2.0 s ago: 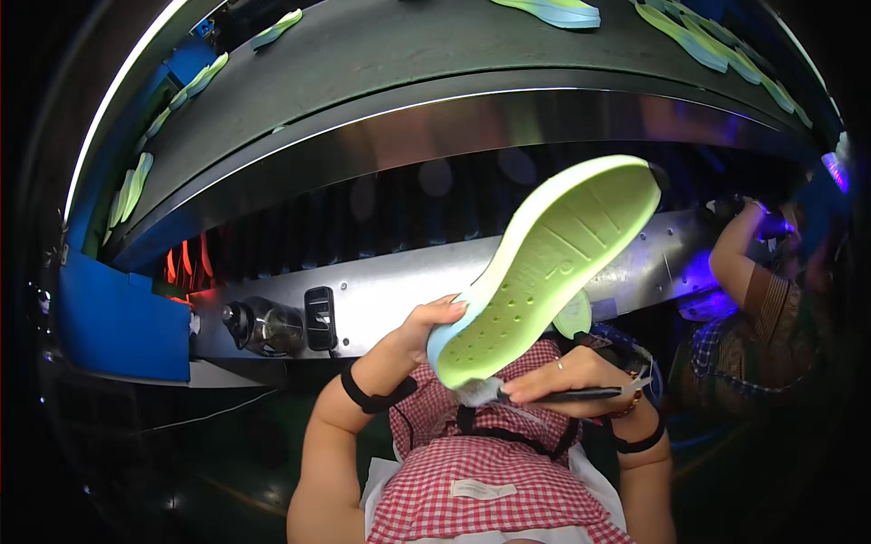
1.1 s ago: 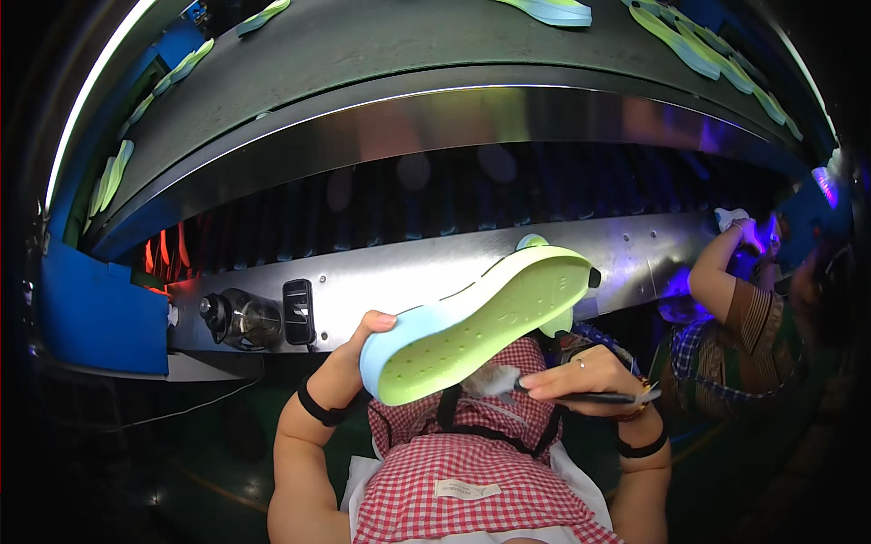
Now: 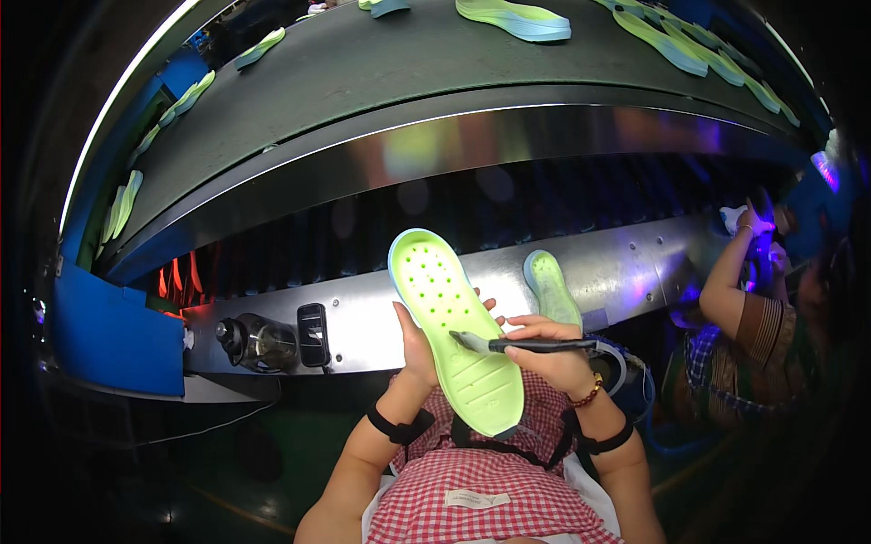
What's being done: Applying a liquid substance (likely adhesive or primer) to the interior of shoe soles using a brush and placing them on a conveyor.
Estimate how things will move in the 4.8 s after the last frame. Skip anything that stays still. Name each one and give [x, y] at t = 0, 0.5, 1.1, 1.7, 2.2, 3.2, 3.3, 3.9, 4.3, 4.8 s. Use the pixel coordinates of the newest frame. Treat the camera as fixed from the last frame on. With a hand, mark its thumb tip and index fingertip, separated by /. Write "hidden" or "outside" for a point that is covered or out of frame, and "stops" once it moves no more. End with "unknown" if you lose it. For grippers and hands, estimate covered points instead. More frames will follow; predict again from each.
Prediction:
green and blue shoe sole: [456, 330] [429, 319] [405, 301] [453, 247] [460, 225] [532, 340] [534, 343] [498, 346] [524, 303] [500, 320]
black-handled glue brush: [524, 345] [531, 387] [555, 394] [527, 366] [535, 364] [573, 392] [574, 393] [596, 370] [543, 355] [531, 322]
left hand: [398, 301]/[478, 288] [361, 304]/[430, 273] [332, 295]/[402, 248] [386, 331]/[462, 282] [402, 304]/[453, 270] [476, 326]/[502, 339] [475, 327]/[501, 340] [441, 348]/[462, 352] [456, 323]/[490, 319] [468, 330]/[493, 325]
right hand: [510, 357]/[507, 340] [512, 397]/[506, 382] [532, 413]/[524, 396] [527, 378]/[522, 358] [522, 385]/[518, 363] [569, 395]/[545, 397] [571, 394]/[547, 396] [591, 379]/[577, 371] [535, 369]/[526, 354] [524, 321]/[528, 295]

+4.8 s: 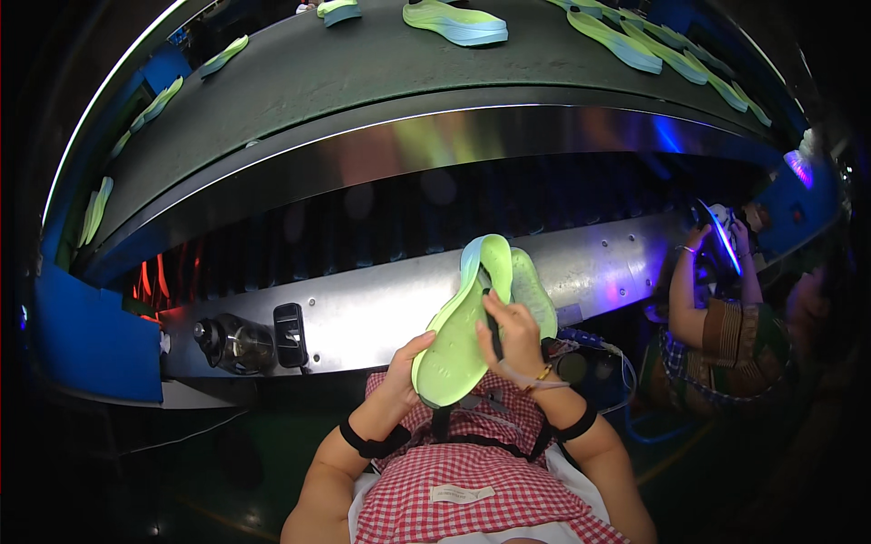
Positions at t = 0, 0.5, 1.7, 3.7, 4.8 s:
green and blue shoe sole: [463, 324] [439, 275] [212, 96] stops
green and blue shoe sole: [456, 23] [456, 23] [439, 8] [466, 322] [363, 279]
black-handled glue brush: [493, 326] [536, 349] [577, 323] [497, 345] [521, 378]
left hand: [430, 334]/[455, 328] [365, 316]/[403, 300] [486, 49]/[469, 45] [406, 296]/[466, 280] [295, 306]/[368, 239]
right hand: [486, 325]/[490, 299] [567, 347]/[530, 338] [577, 327]/[579, 313] [482, 350]/[477, 332] [508, 391]/[499, 375]

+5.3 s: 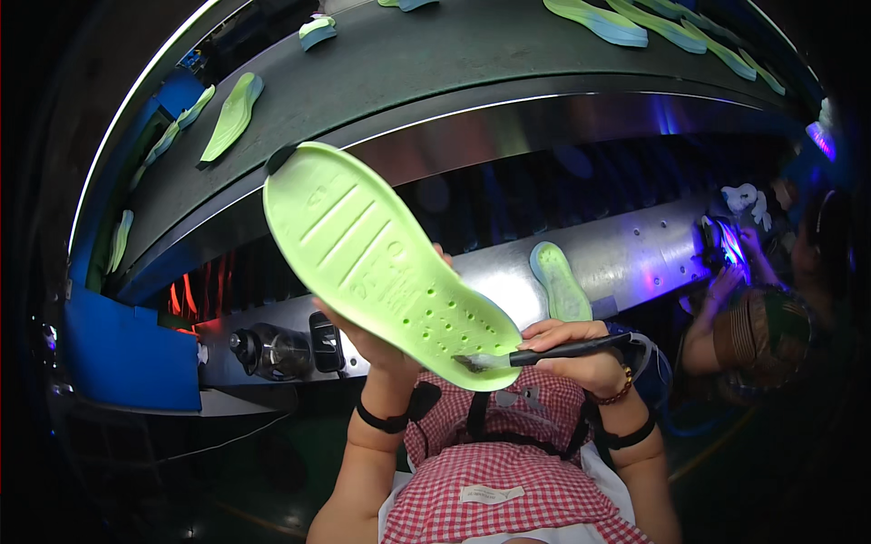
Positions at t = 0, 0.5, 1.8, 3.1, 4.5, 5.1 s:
green and blue shoe sole: [388, 269] [500, 241] [478, 341] [452, 320] [397, 258] [426, 217]
black-handled glue brush: [538, 355] [536, 369] [567, 386] [500, 348] [534, 345] [513, 373]
left hand: [324, 308]/[406, 242] [426, 324]/[474, 292] [387, 339]/[436, 333] [396, 300]/[461, 281] [325, 272]/[398, 229] [373, 299]/[440, 265]
right hand: [539, 370]/[531, 349] [525, 391]/[515, 376] [568, 394]/[557, 390] [496, 352]/[492, 338] [534, 357]/[528, 336] [499, 378]/[492, 357]

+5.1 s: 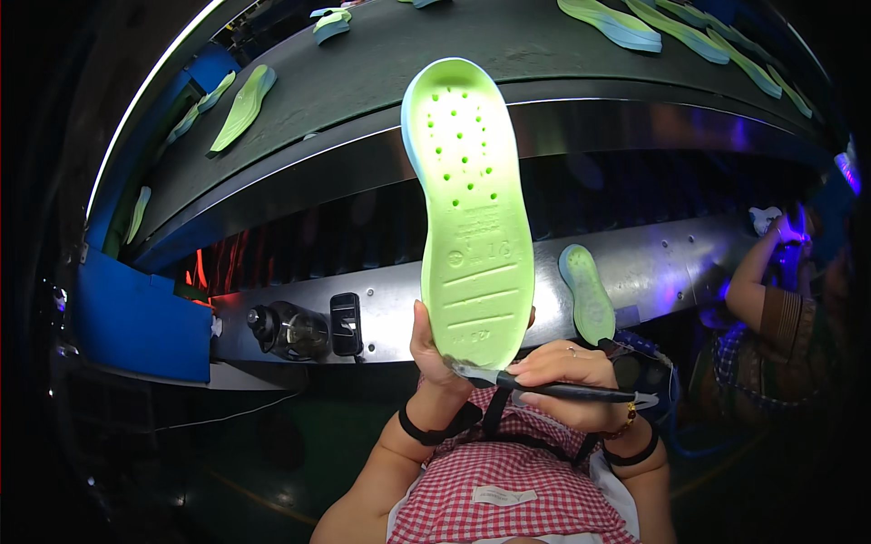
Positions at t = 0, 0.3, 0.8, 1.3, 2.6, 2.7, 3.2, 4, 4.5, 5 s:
green and blue shoe sole: [470, 218] [482, 211] [531, 216] [563, 316] [510, 337] [507, 316] [520, 303] [513, 276] [304, 73] [304, 73]
black-handled glue brush: [544, 386] [553, 362] [561, 378] [580, 402] [629, 361] [615, 360] [582, 317] [586, 353] [611, 301] [609, 300]
left hand: [410, 299]/[480, 268] [419, 296]/[480, 264] [433, 286]/[480, 267] [495, 311]/[524, 322] [444, 341]/[464, 341] [442, 329]/[469, 330] [475, 320]/[504, 316] [443, 308]/[472, 298] [277, 118]/[309, 99] [614, 84]/[594, 35]
right hand: [530, 390]/[526, 370] [543, 389]/[538, 369] [545, 399]/[539, 382] [570, 404]/[550, 405] [618, 372]/[604, 360] [606, 379]/[589, 359] [574, 313]/[574, 300] [606, 351]/[583, 343] [654, 305]/[626, 295] [641, 305]/[616, 297]

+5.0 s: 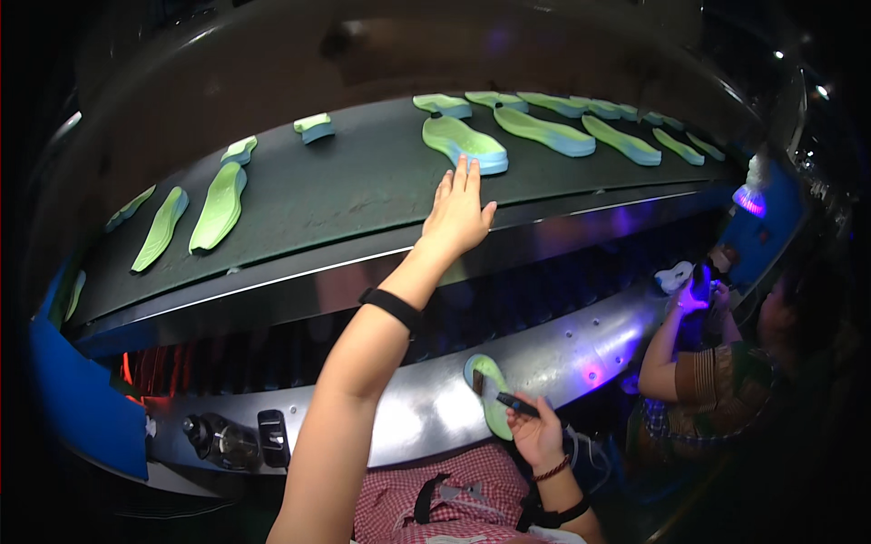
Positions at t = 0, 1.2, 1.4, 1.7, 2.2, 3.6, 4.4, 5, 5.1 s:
green and blue shoe sole: [464, 144] [471, 158] [471, 157] [479, 160] [479, 159] [462, 162] [476, 163] [469, 163] [467, 163]
left hand: [489, 207]/[470, 163] [499, 189]/[475, 181] [490, 185]/[468, 181] [491, 182]/[470, 169] [493, 180]/[482, 155] [509, 180]/[493, 177] [496, 182]/[486, 170] [487, 177]/[478, 163] [488, 176]/[478, 162]
right hand: [543, 398]/[517, 396] [514, 409]/[511, 397] [512, 408]/[509, 395] [514, 408]/[509, 396] [516, 408]/[511, 398] [527, 410]/[526, 401] [516, 403]/[513, 395] stops

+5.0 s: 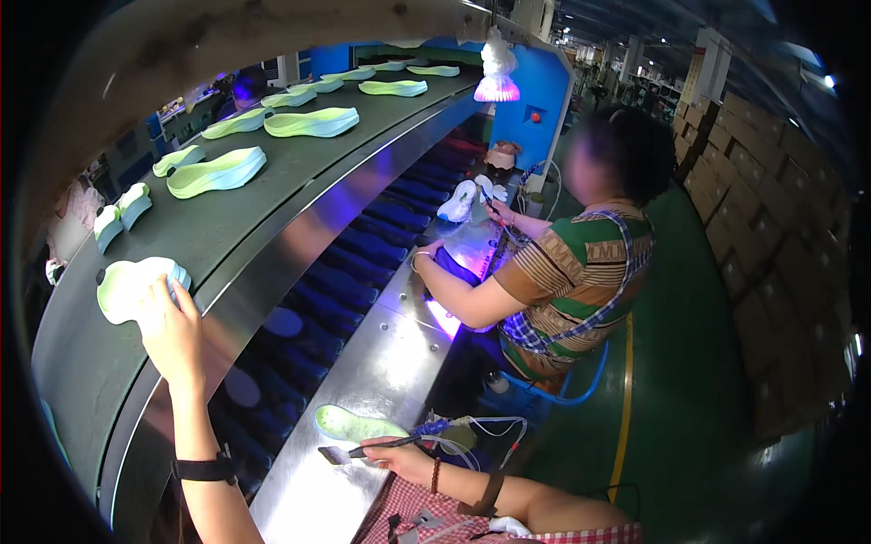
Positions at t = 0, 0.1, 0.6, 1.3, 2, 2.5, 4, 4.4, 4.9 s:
green and blue shoe sole: [142, 290] [141, 291] [138, 297] [287, 514] [335, 489] [311, 482] [277, 488] [272, 493] [280, 495]
black-handled glue brush: [374, 449] [374, 448] [379, 443] [378, 421] [314, 432] [352, 493] [371, 489] [360, 484] [352, 489]
left hand: [171, 286]/[157, 277] [171, 284]/[157, 275] [152, 310]/[142, 305] [287, 542]/[298, 507] [287, 498]/[323, 462] [271, 498]/[292, 462] [242, 510]/[273, 459] [236, 519]/[254, 468] [243, 521]/[247, 474]
right hand: [367, 451]/[359, 446] [368, 451]/[360, 445] [376, 448]/[368, 441] [380, 423]/[373, 416] [309, 441]/[302, 432] [344, 504]/[334, 496] [371, 512]/[350, 504] [366, 508]/[346, 499] [354, 510]/[334, 496]

